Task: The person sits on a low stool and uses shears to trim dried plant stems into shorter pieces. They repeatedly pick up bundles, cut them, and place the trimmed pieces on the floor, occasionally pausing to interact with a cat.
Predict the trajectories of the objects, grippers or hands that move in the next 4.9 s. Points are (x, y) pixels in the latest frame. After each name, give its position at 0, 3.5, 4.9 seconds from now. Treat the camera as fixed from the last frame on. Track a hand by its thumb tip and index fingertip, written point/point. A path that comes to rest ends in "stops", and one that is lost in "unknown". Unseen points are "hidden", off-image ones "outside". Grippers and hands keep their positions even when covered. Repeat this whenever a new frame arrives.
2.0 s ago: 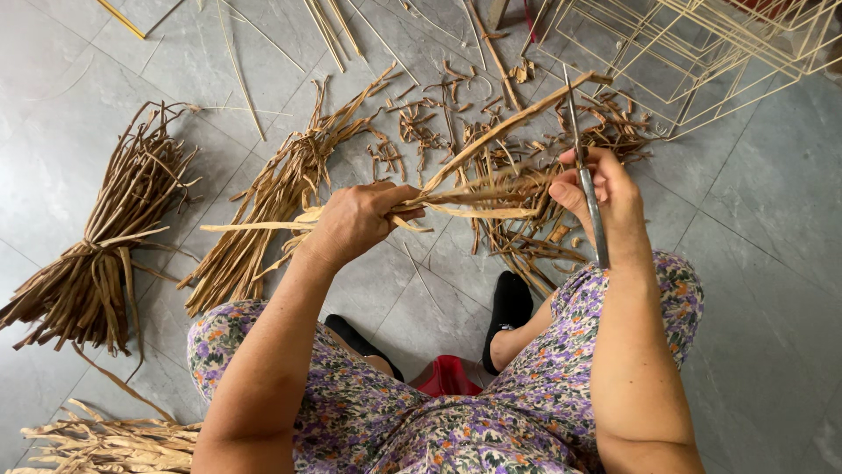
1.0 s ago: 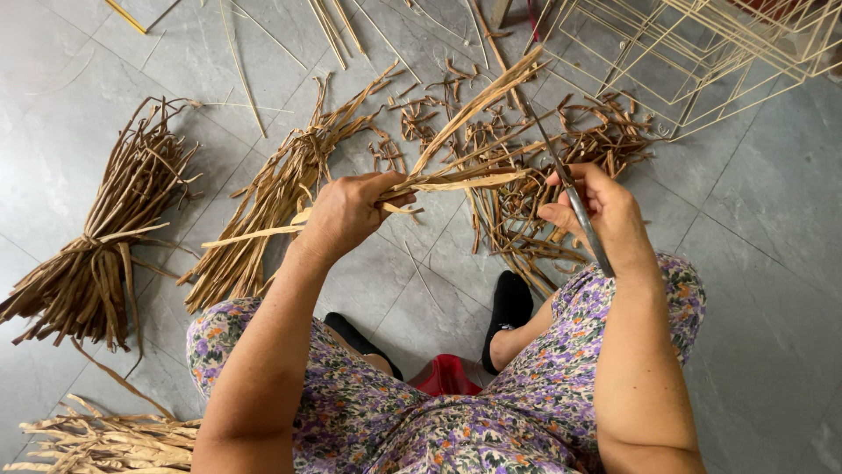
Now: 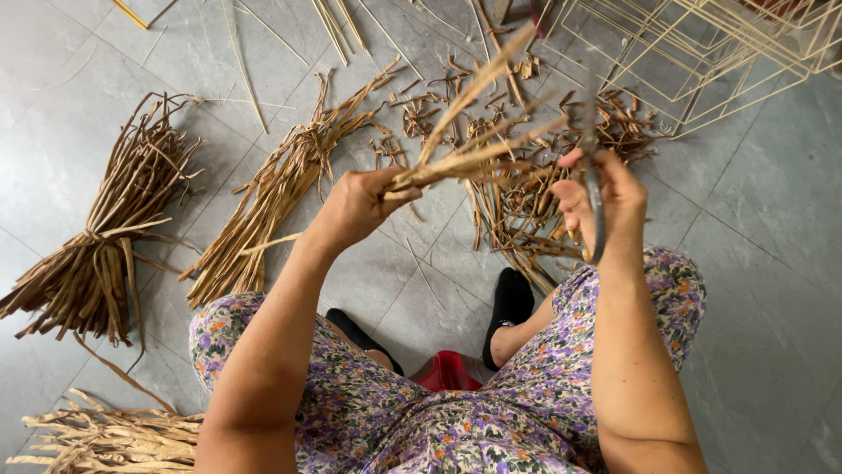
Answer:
large metal shears: (589, 171) (641, 146) (586, 134)
left hand: (417, 194)/(415, 176) (237, 270)/(203, 256) (260, 253)/(252, 224)
right hand: (553, 184)/(566, 162) (670, 128)/(657, 130) (581, 115)/(572, 118)

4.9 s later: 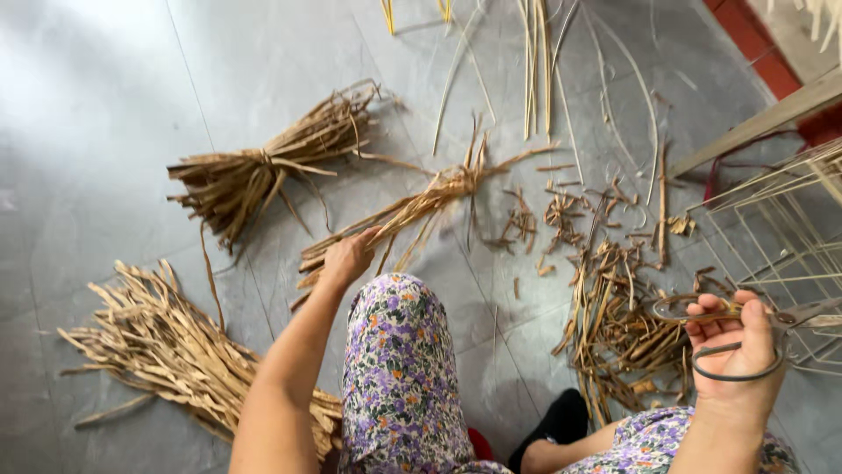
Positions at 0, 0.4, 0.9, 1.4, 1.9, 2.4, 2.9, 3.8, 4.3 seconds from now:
large metal shears: (750, 329) (763, 324) (764, 325) (773, 343) (745, 341) (547, 285) (469, 263) (490, 301) (749, 298)
bunch of long tan dried stems: (408, 213) (409, 208) (401, 209) (397, 211) (396, 207) (410, 219) (438, 244) (485, 268) (719, 281)
thin bunch of tan dried stems: hidden hidden hidden hidden hidden (342, 233) (342, 233) (342, 233) (381, 223)
left hand: (374, 252)/(382, 226) (372, 254)/(368, 227) (363, 236)/(365, 219) (369, 230)/(362, 217) (376, 238)/(377, 232) (399, 248)/(402, 224) (427, 274)/(434, 256) (431, 318)/(404, 263) (345, 272)/(338, 272)
right hand: (755, 311)/(740, 307) (766, 302)/(747, 302) (774, 302)/(757, 298) (796, 324)/(772, 317) (766, 321)/(749, 317) (519, 289)/(528, 267) (456, 247)/(450, 245) (464, 274)/(460, 280) (708, 270)/(703, 258)

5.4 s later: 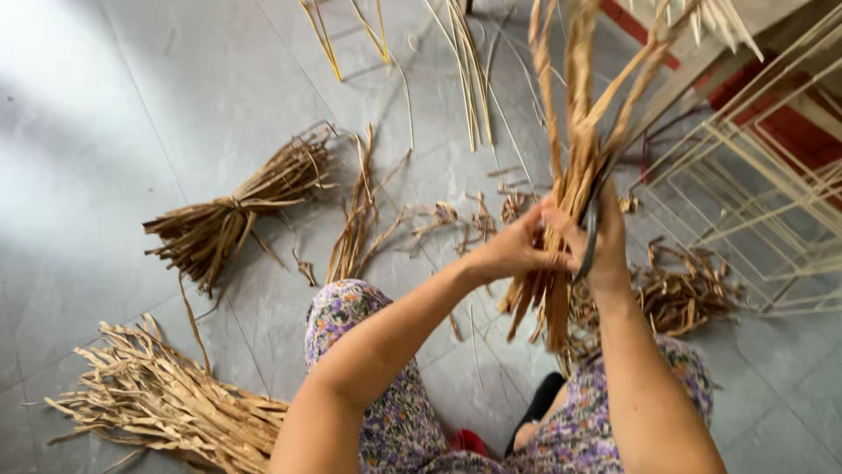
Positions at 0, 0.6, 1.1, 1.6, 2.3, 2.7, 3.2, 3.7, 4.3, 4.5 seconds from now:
large metal shears: (595, 211) (579, 213) (627, 211) (556, 225) (549, 230) (552, 231) (566, 236) (592, 236) (597, 234) (571, 237)
bunch of long tan dried stems: (572, 191) (557, 193) (488, 194) (501, 202) (499, 211) (495, 202) (472, 195) (473, 186) (463, 178) (475, 183)
left hand: (570, 265)/(566, 210) (565, 259)/(570, 255) (505, 173)/(514, 178) (504, 174)/(512, 168) (510, 183)/(507, 178) (497, 172)/(498, 171) (457, 146)/(466, 157) (483, 172)/(477, 157) (475, 168)/(475, 158) (498, 183)/(501, 179)
right hand: (551, 211)/(570, 176) (548, 221)/(573, 190) (592, 222)/(610, 202) (524, 249)/(550, 219) (522, 252)/(535, 225) (522, 258)/(536, 231) (539, 250)/(550, 232) (584, 227)/(575, 220) (593, 218)/(580, 213) (563, 221)/(548, 218)

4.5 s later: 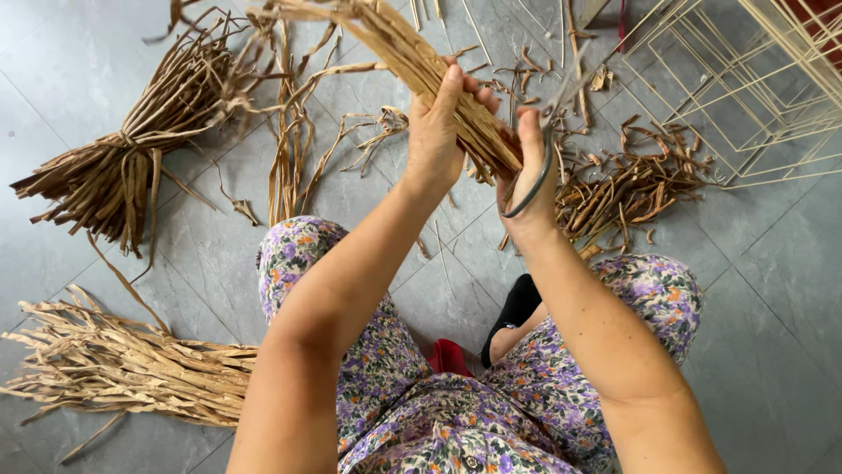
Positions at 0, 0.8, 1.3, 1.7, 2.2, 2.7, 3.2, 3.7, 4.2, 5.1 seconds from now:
large metal shears: (546, 132) (477, 238) (477, 307) (553, 232) (693, 135) (695, 126) outside (644, 170) (604, 183) (614, 159)
bunch of long tan dried stems: (421, 72) (403, 103) (373, 138) (341, 101) (457, 146) (505, 177) (494, 168) (470, 176) (472, 191) (468, 152)
left hand: (451, 69)/(454, 63) (389, 34)/(394, 48) (327, 8)/(356, 27) outside/(337, 18) (492, 125)/(511, 156) (546, 183)/(526, 204) (521, 181)/(516, 196) (498, 191)/(500, 203) (496, 217)/(497, 224) (496, 163)/(502, 174)
right hand: (536, 113)/(517, 110) (446, 232)/(454, 219) (451, 312)/(456, 295) (517, 246)/(512, 204) (645, 153)/(653, 123) (643, 142)/(657, 121) (817, 143)/outside (618, 190)/(605, 150) (591, 224)/(576, 181) (593, 187)/(590, 155)

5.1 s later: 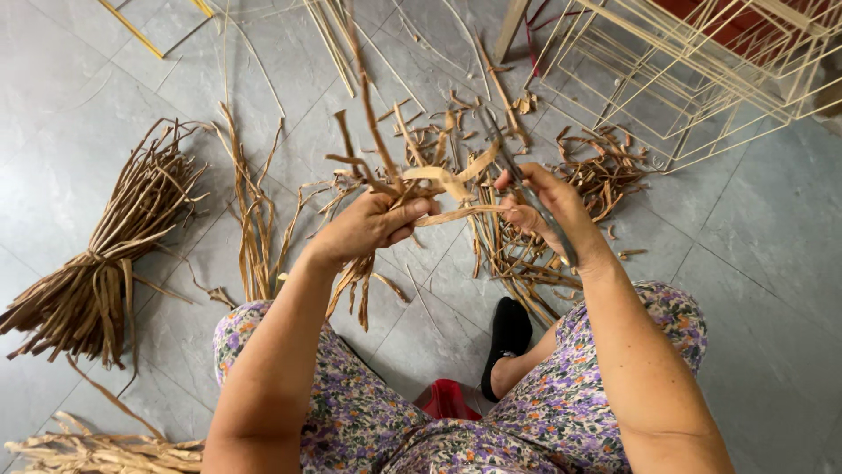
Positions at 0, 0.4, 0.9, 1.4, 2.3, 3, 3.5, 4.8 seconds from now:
large metal shears: (522, 184) (563, 158) (583, 171) (476, 209) (518, 179) (550, 173) (517, 174) (552, 167)
bunch of long tan dried stems: (397, 204) (402, 220) (399, 199) (400, 200) (391, 198) (392, 193) (381, 191) (389, 211)
left hand: (423, 209)/(434, 216) (434, 229)/(445, 243) (429, 192)/(430, 217) (427, 195)/(428, 198) (414, 193)/(395, 203) (419, 194)/(410, 206) (408, 187)/(418, 202) (417, 206)/(427, 221)
right hand: (509, 213)/(503, 184) (535, 173)/(537, 153) (556, 191)/(556, 164) (469, 245)/(483, 197) (489, 207)/(507, 172) (518, 189)/(529, 161) (491, 206)/(518, 158) (520, 186)/(550, 148)

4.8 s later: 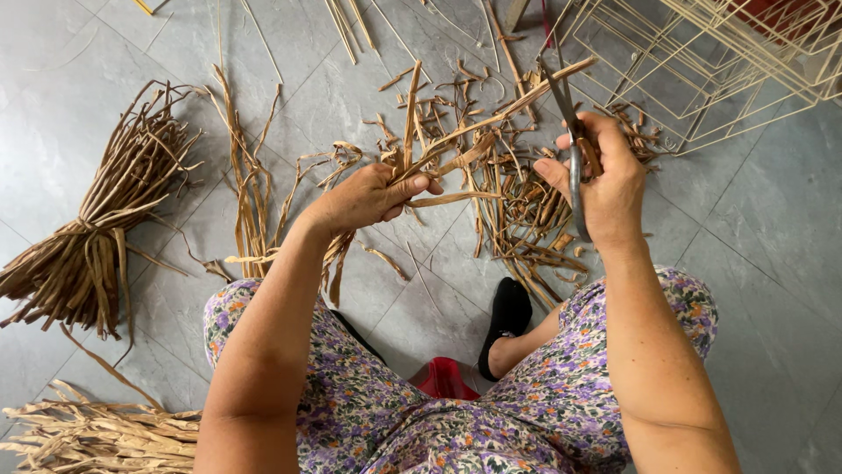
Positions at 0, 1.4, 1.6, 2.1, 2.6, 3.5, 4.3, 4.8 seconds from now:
large metal shears: (574, 142) (530, 159) (541, 141) (556, 123) (720, 113) (512, 156) (633, 125) (635, 97)
bunch of long tan dried stems: (397, 184) (387, 168) (397, 169) (471, 190) (446, 191) (402, 148) (534, 161) (432, 121)
left hand: (428, 180)/(436, 196) (408, 142)/(434, 165) (421, 157)/(447, 174) (493, 193)/(475, 231) (475, 192)/(457, 214) (417, 112)/(430, 139) (519, 234)/(526, 212) (384, 195)/(371, 175)
right hand: (538, 161)/(572, 121) (503, 186)/(512, 162) (518, 170)/(513, 145) (513, 162)/(525, 134) (662, 110)/(700, 84) (495, 172)/(486, 154) (600, 94)/(605, 88) (632, 60)/(619, 55)

